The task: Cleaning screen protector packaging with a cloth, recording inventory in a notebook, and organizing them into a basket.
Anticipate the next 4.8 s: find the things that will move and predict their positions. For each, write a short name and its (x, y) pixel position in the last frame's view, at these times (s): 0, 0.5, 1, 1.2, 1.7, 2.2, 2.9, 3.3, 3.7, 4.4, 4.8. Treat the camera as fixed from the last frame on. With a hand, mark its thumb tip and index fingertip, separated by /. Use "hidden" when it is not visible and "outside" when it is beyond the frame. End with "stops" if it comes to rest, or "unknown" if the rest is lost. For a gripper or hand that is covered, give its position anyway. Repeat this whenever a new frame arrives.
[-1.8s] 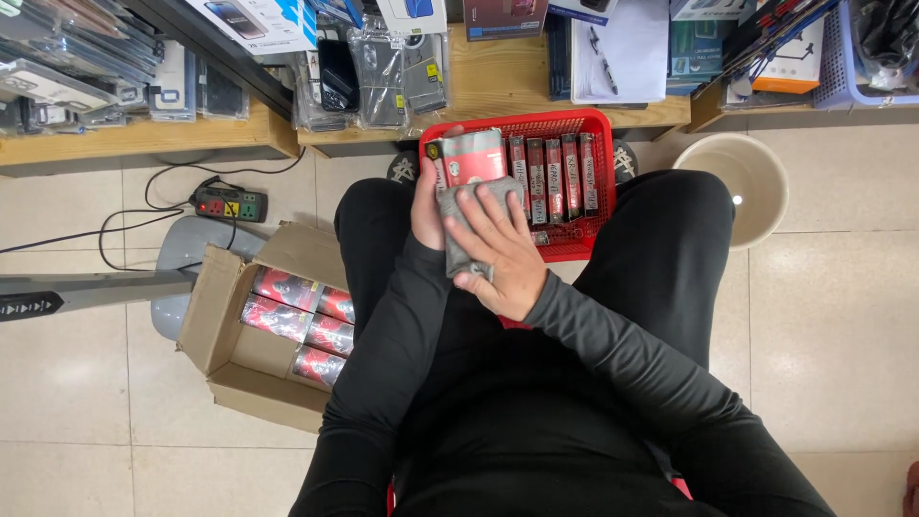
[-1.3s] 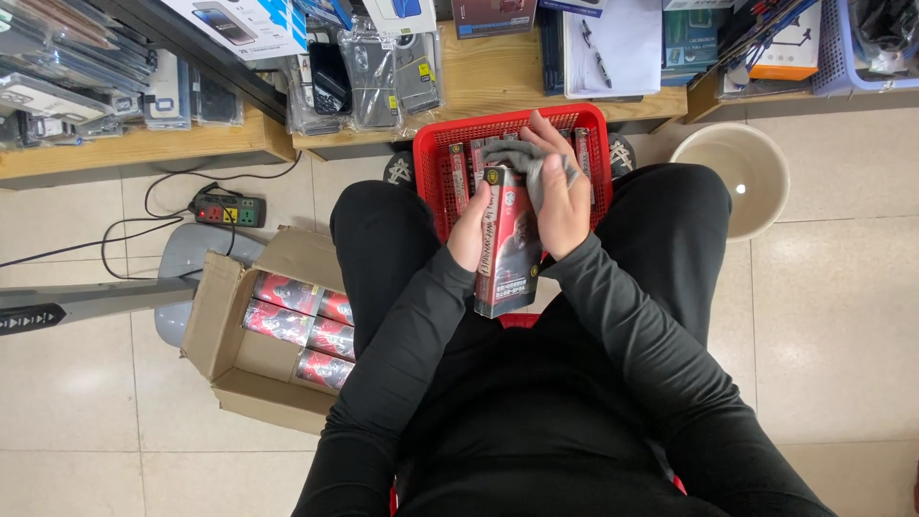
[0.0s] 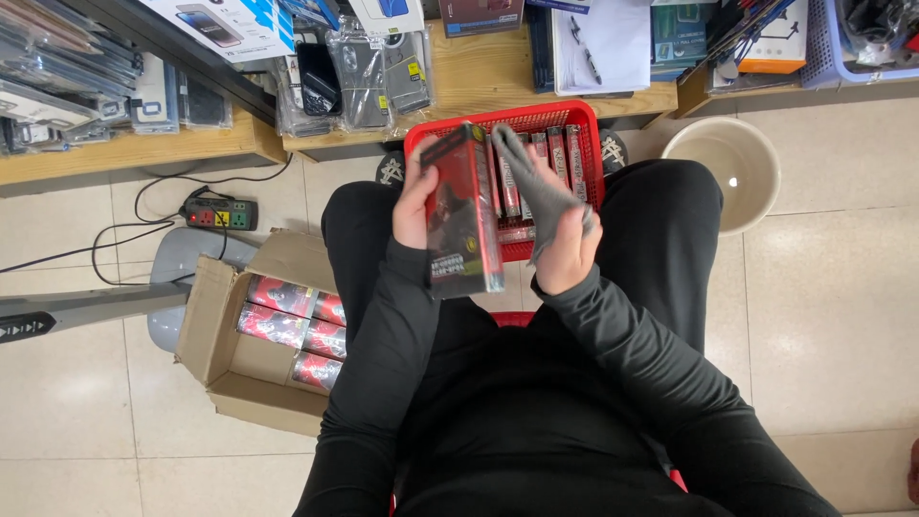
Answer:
red and black screen protector box: (462, 211) (452, 214) (471, 222) (418, 188) (449, 205) (494, 231) (433, 181) (440, 197) (493, 253) (433, 191) (462, 201)
grey cleaning cloth: (540, 194) (476, 218) (529, 181) (486, 233) (489, 211) (528, 162) (496, 209) (461, 248) (512, 171) (451, 252) (460, 225)
left hand: (437, 170)/(435, 137) (426, 172)/(422, 145) (447, 176)/(440, 148) (377, 158)/(368, 142) (422, 164)/(403, 143) (480, 189)/(466, 168) (389, 146)/(365, 123) (391, 167)/(433, 125) (474, 188)/(503, 169) (375, 145)/(407, 121) (397, 157)/(442, 135)
right hand: (552, 184)/(528, 172) (496, 259)/(468, 217) (555, 156)/(514, 150) (524, 270)/(473, 223) (498, 238)/(479, 195) (545, 172)/(520, 129) (480, 226)/(490, 194) (423, 314)/(408, 273) (488, 231)/(486, 158) (441, 322)/(415, 273) (439, 284)/(421, 226)

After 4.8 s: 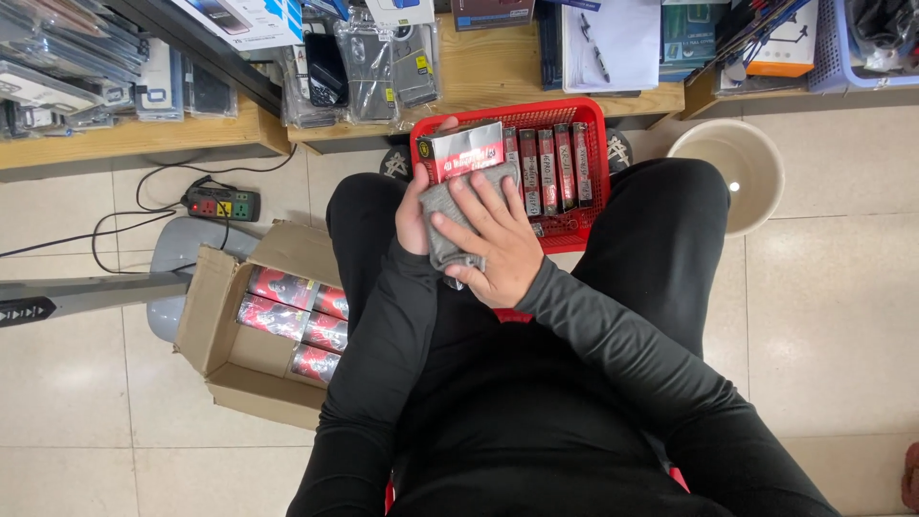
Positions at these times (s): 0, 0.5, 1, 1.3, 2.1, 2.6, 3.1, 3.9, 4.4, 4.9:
red and black screen protector box: (470, 194) (499, 236) (429, 183) (462, 189) (502, 243) (503, 242) (441, 196) (471, 215) (483, 213) (450, 186)
grey cleaning cloth: (468, 217) (511, 159) (478, 229) (469, 226) (536, 202) (542, 190) (546, 182) (518, 197) (547, 176) (458, 225)
left hand: (406, 148)/(451, 127) (485, 195)/(502, 160) (377, 155)/(403, 138) (411, 142)/(444, 119) (511, 243)/(492, 160) (510, 237)/(496, 155) (376, 164)/(451, 139) (420, 170)/(435, 138) (428, 161)/(461, 130) (387, 154)/(424, 120)
right hand: (445, 276)/(429, 217) (527, 165)/(510, 117) (498, 294)/(457, 239) (448, 270)/(436, 217) (575, 216)/(518, 186) (572, 190)/(524, 163) (588, 164)/(557, 168) (534, 216)/(512, 165) (592, 164)/(555, 170) (436, 300)/(417, 249)

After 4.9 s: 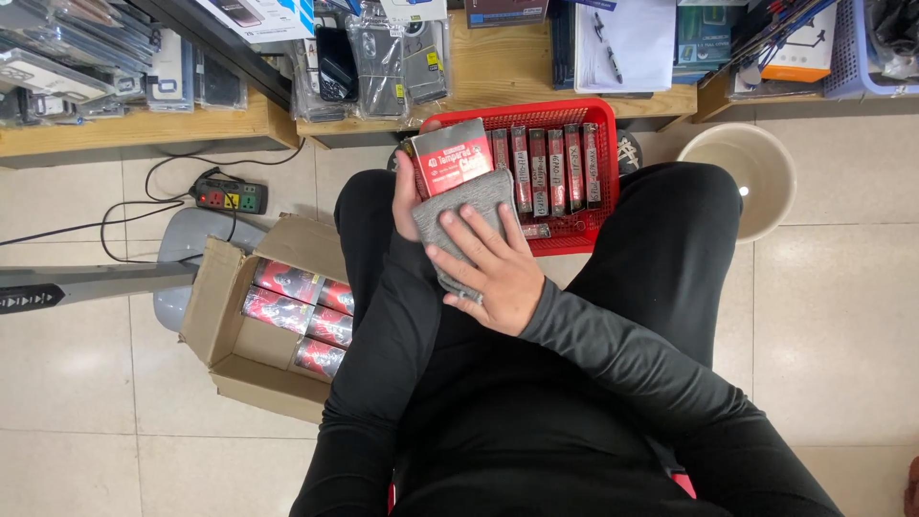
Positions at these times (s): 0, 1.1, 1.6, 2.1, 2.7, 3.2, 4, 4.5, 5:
red and black screen protector box: (459, 187) (510, 257) (450, 171) (461, 152) (459, 159) (452, 153) (457, 169) (446, 189) (500, 245)
grey cleaning cloth: (467, 227) (541, 185) (552, 182) (552, 164) (544, 165) (545, 180) (514, 246) (466, 243) (511, 158)
left hand: (397, 153)/(435, 119) (530, 229)/(499, 162) (385, 132)/(416, 130) (422, 141)/(435, 141) (426, 151)/(433, 152) (420, 149)/(379, 137) (423, 156)/(418, 85) (391, 146)/(439, 126) (475, 174)/(505, 146)
right hand: (443, 301)/(425, 249) (579, 185)/(524, 169) (605, 163)/(552, 173) (553, 214)/(538, 157) (537, 216)/(537, 158) (578, 149)/(548, 150) (530, 185)/(523, 192) (439, 312)/(427, 254) (497, 201)/(491, 142)

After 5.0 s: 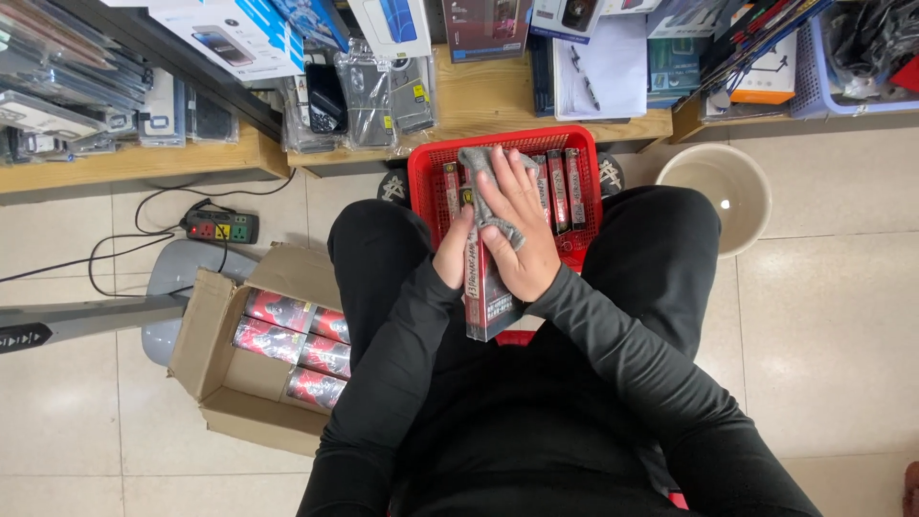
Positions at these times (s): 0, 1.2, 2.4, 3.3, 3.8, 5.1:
red and black screen protector box: (490, 270) (474, 232) (497, 166) (513, 174) (505, 169) (471, 169)
grey cleaning cloth: (495, 190) outside outside stops
left hand: (462, 203)/(491, 176) (439, 182)/(467, 158) (512, 201)/(472, 128) (516, 210)/(505, 143) (506, 209)/(489, 136) (509, 180)/(428, 148)
right hand: (484, 229)/(477, 174) outside/(636, 2) (525, 155)/(518, 137) (542, 142)/(543, 124) (533, 166)/(514, 152) (493, 196)/(499, 177)

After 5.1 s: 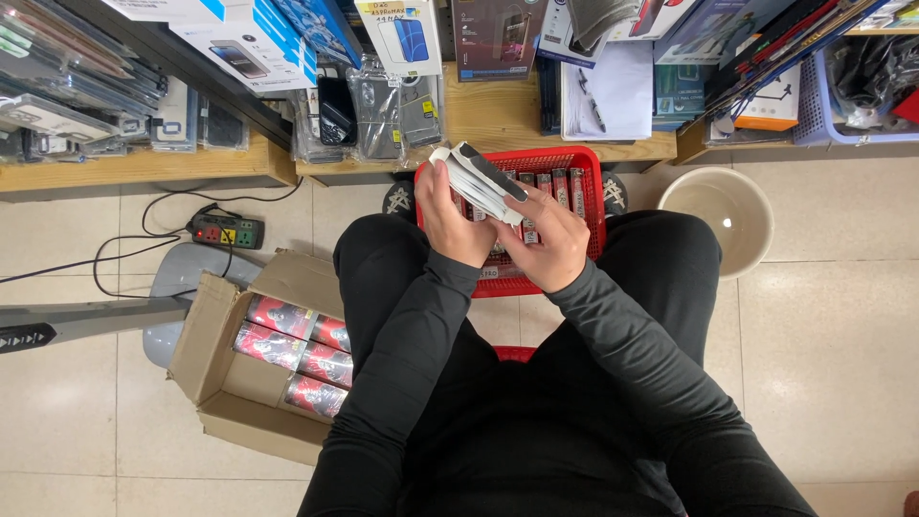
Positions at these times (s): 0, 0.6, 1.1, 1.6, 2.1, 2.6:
red and black screen protector box: (477, 188) (486, 188) (501, 190) (499, 187) (507, 187) (512, 188)
left hand: (513, 199)/(435, 167) (476, 203)/(479, 175) (489, 202)/(495, 170) (489, 202)/(485, 178) (491, 204)/(498, 174) (499, 202)/(502, 174)
right hand: (497, 216)/(504, 198) (502, 213)/(504, 196) (504, 210)/(508, 194) (501, 207)/(509, 188) (503, 207)/(511, 181) (507, 206)/(513, 190)

